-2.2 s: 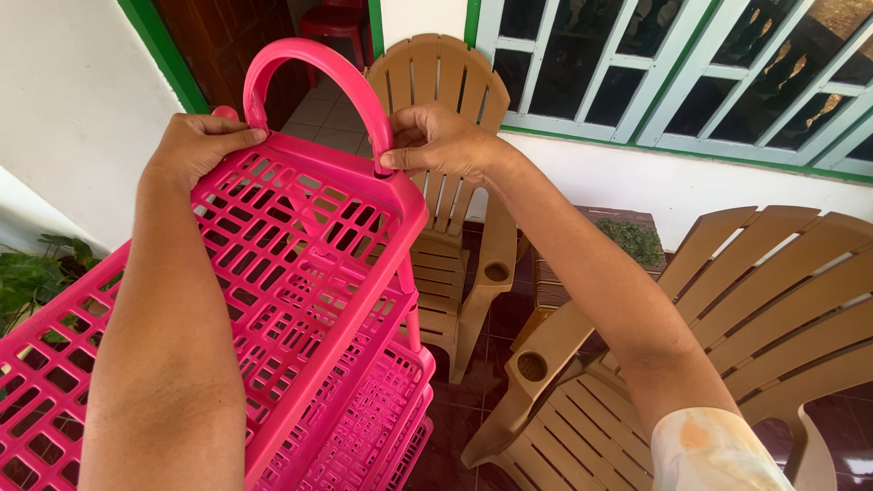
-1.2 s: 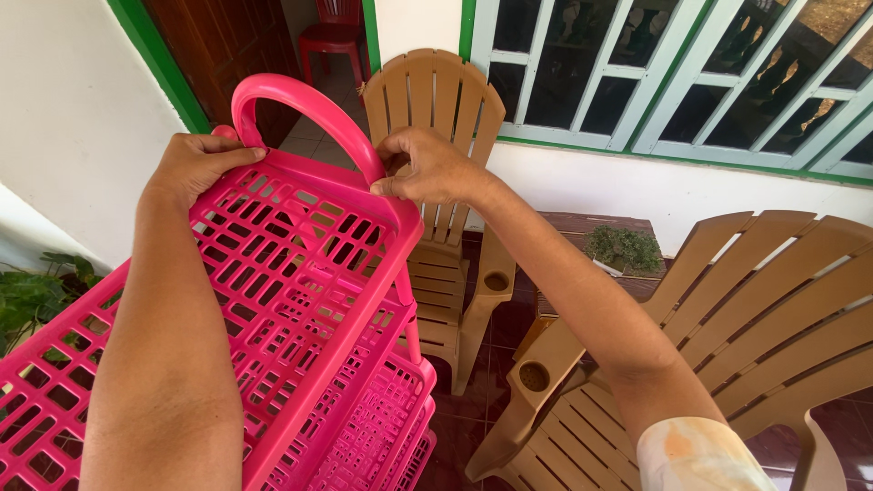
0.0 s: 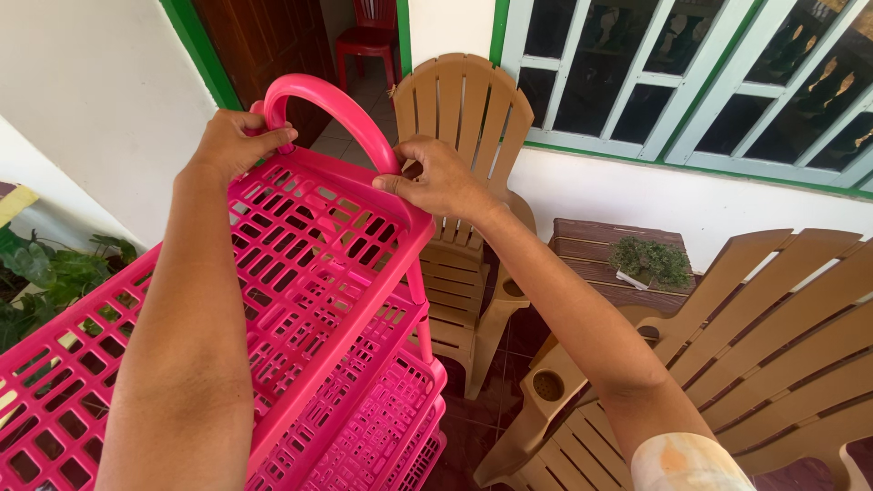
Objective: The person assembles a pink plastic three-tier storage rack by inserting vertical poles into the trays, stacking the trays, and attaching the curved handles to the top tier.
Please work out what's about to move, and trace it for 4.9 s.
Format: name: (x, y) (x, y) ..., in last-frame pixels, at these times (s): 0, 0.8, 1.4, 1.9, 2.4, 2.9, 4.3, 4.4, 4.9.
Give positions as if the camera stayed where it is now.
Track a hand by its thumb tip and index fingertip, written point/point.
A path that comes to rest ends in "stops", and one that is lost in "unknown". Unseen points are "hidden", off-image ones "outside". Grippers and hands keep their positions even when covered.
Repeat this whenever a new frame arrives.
pink plastic tiered rack: (307, 327) (278, 333) (285, 395) stops
pink curved handle: (331, 98) (330, 139) stops
pink curved handle: (258, 109) (131, 142) (214, 207) (143, 318) outside outside outside outside outside
left hand: (294, 135)/(285, 138) (214, 148)/(228, 108) (307, 227)/(273, 171) (301, 444)/(193, 334) outside outside outside outside outside
right hand: (375, 185)/(388, 173) (375, 185)/(387, 132) (322, 270)/(297, 220) (276, 411)/(276, 343) (154, 470)/(174, 393) outside outside outside outside

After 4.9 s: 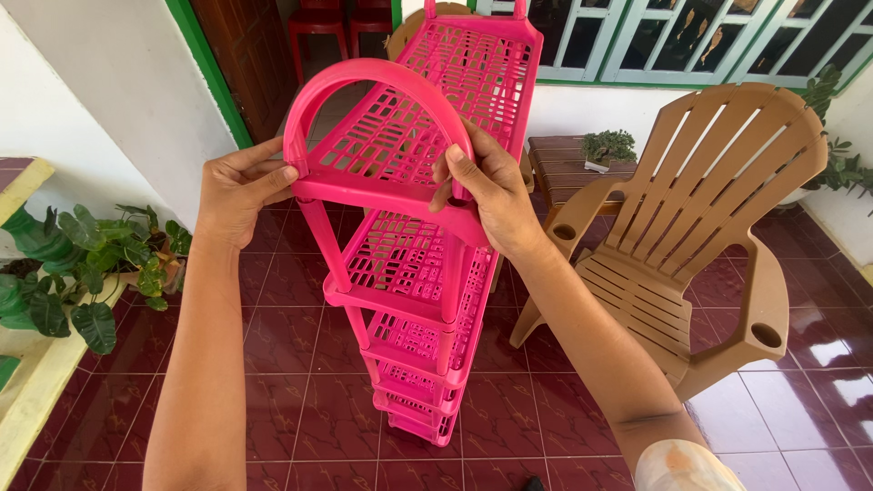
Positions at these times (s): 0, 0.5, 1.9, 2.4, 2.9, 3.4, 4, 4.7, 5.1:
pink curved handle: (374, 71) (376, 81) (373, 91) (372, 91) (369, 91) (366, 97) stops
left hand: (295, 168)/(288, 137) (296, 174)/(298, 149) (295, 171)/(301, 164) (292, 169)/(297, 167) (290, 167)/(295, 167) (288, 174)/(295, 171) (289, 176)/(296, 170) (293, 181)/(290, 151) (341, 181)/(296, 135)
right hand: (455, 148)/(437, 113) (447, 164)/(435, 127) (463, 180)/(445, 165) (459, 192)/(449, 169) (452, 190)/(447, 165) (448, 205)/(440, 173) (454, 210)/(448, 187) (450, 212)/(445, 199) (446, 218)/(444, 204)

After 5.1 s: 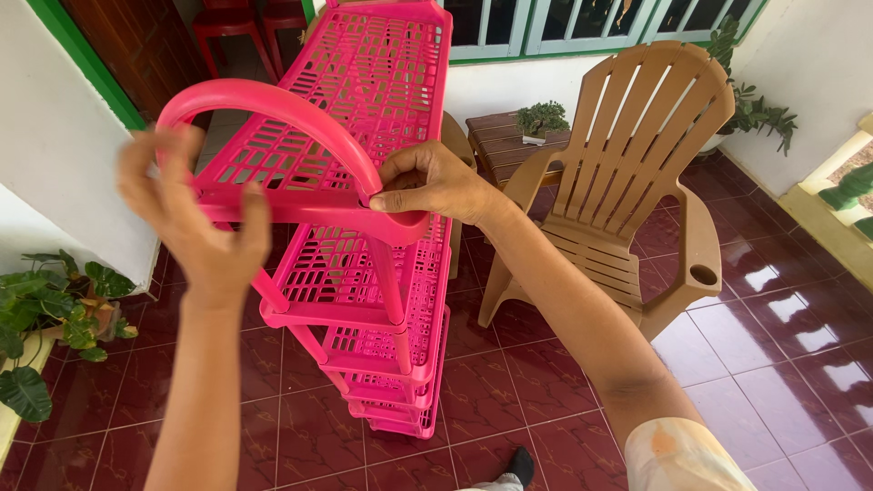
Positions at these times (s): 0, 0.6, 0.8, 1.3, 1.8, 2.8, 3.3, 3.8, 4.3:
pink plastic tiered rack: (352, 243) (352, 245) (355, 240) (355, 234) (358, 231) (359, 242) (358, 245) (386, 235) (418, 245)
pink curved handle: (269, 97) (255, 89) (253, 84) (249, 80) (255, 79) (248, 94) (255, 98) (262, 104) (257, 127)
left hand: (253, 183)/(189, 138) (375, 164)/(378, 133) (362, 163)/(350, 120) (364, 161)/(347, 140) (387, 171)/(366, 145) (372, 185)/(379, 161) (379, 187)/(386, 156) (394, 201)/(395, 163) (408, 230)/(384, 174)
right hand: (373, 208)/(370, 194) (383, 230)/(370, 197) (379, 224)/(367, 193) (372, 225)/(373, 192) (368, 196)/(372, 188) (367, 208)/(363, 187) (370, 205)/(370, 188) (374, 216)/(373, 191) (422, 254)/(406, 196)

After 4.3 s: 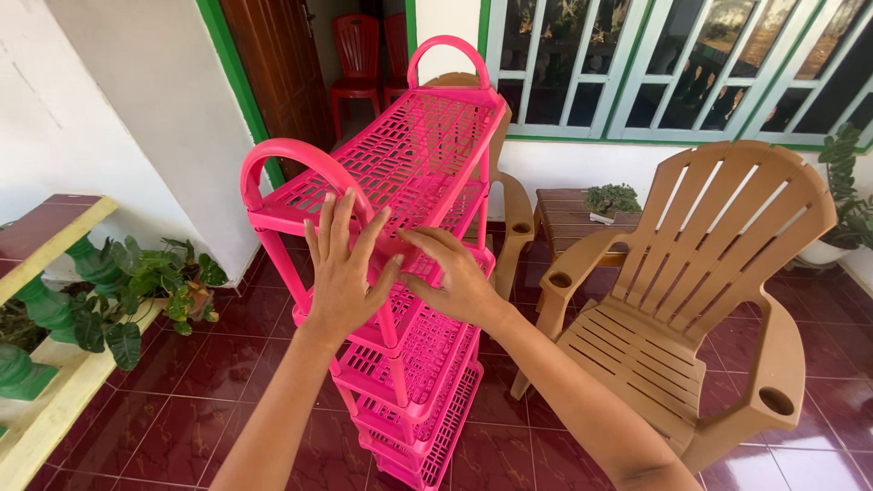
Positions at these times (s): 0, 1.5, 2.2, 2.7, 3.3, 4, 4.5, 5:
pink plastic tiered rack: (402, 273) (422, 286) (419, 266) (416, 270) (382, 277) (411, 264) (406, 235) (388, 248)
left hand: (399, 260)/(385, 209) (369, 278)/(314, 234) (364, 283)/(311, 259) (228, 253)/(203, 242) (217, 228)/(256, 247) (318, 288)/(273, 266) (464, 274)/(460, 251) (455, 267)/(437, 240)
right hand: (406, 282)/(400, 231) (406, 266)/(389, 242) (420, 260)/(403, 224) (356, 291)/(361, 224) (350, 279)/(356, 227) (405, 266)/(402, 223) (487, 226)/(491, 201) (489, 214)/(498, 189)

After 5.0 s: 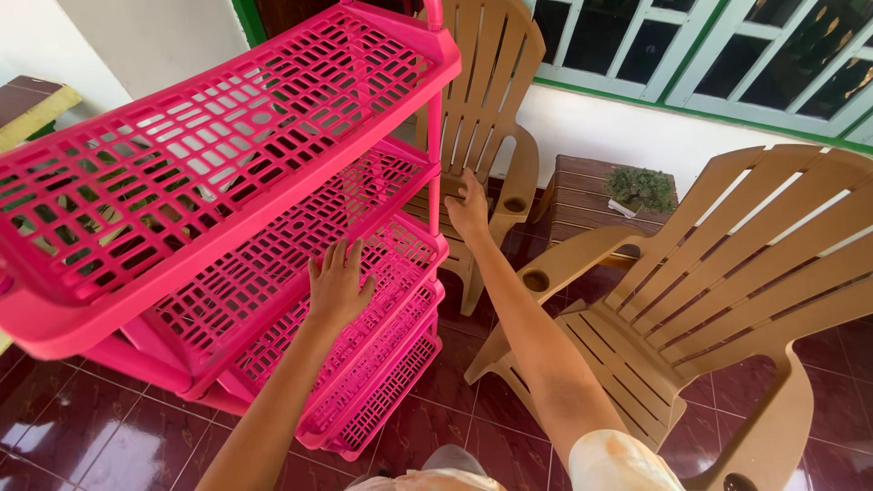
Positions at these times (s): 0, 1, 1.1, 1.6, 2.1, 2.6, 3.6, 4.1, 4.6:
pink plastic tiered rack: (280, 245) (283, 250) (285, 254) (297, 261) (292, 262) (294, 262) (299, 252) (299, 256) (308, 251)
left hand: (372, 278)/(355, 239) (361, 251)/(354, 235) (362, 253)/(356, 236) (368, 254)/(361, 238) (366, 255)/(359, 240) stops
right hand: (448, 202)/(469, 170) (414, 205)/(410, 197) (416, 207)/(411, 197) (425, 204)/(415, 196) (420, 204)/(414, 196) (417, 209)/(410, 197) (420, 204)/(409, 200) (435, 186)/(410, 194) (425, 188)/(423, 168)

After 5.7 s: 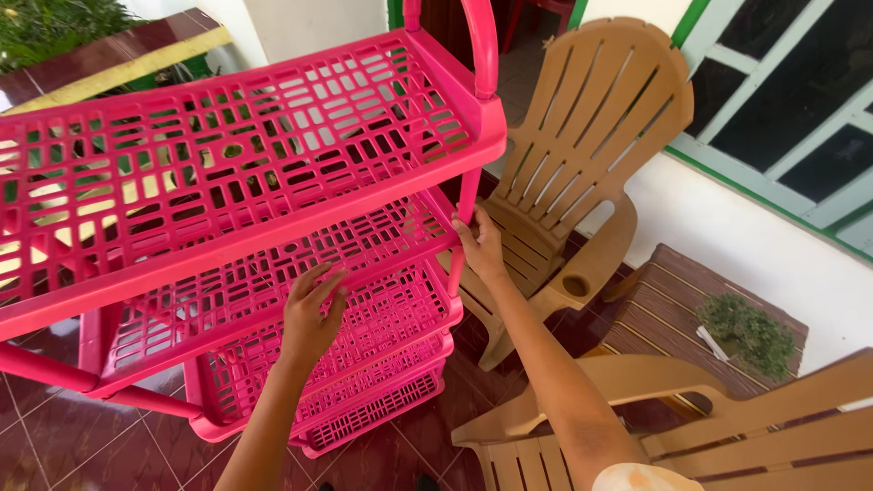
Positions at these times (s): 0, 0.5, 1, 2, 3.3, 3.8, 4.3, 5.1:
pink plastic tiered rack: (280, 266) (288, 256) (279, 263) (285, 249) (309, 251) (283, 269) (270, 262) (270, 263)
left hand: (342, 290)/(343, 268) (131, 300)/outside (36, 291)/outside (55, 278)/(30, 269) (150, 268)/(151, 249) (156, 254)/(160, 241) (135, 260)/(128, 251) (139, 261)/(132, 249)
right hand: (455, 221)/(460, 205) (470, 181)/(491, 129) (529, 124)/(520, 80) (511, 107)/(508, 96) (162, 365)/(172, 309) (118, 379)/(151, 351) (112, 381)/(140, 354) (119, 382)/(142, 352)

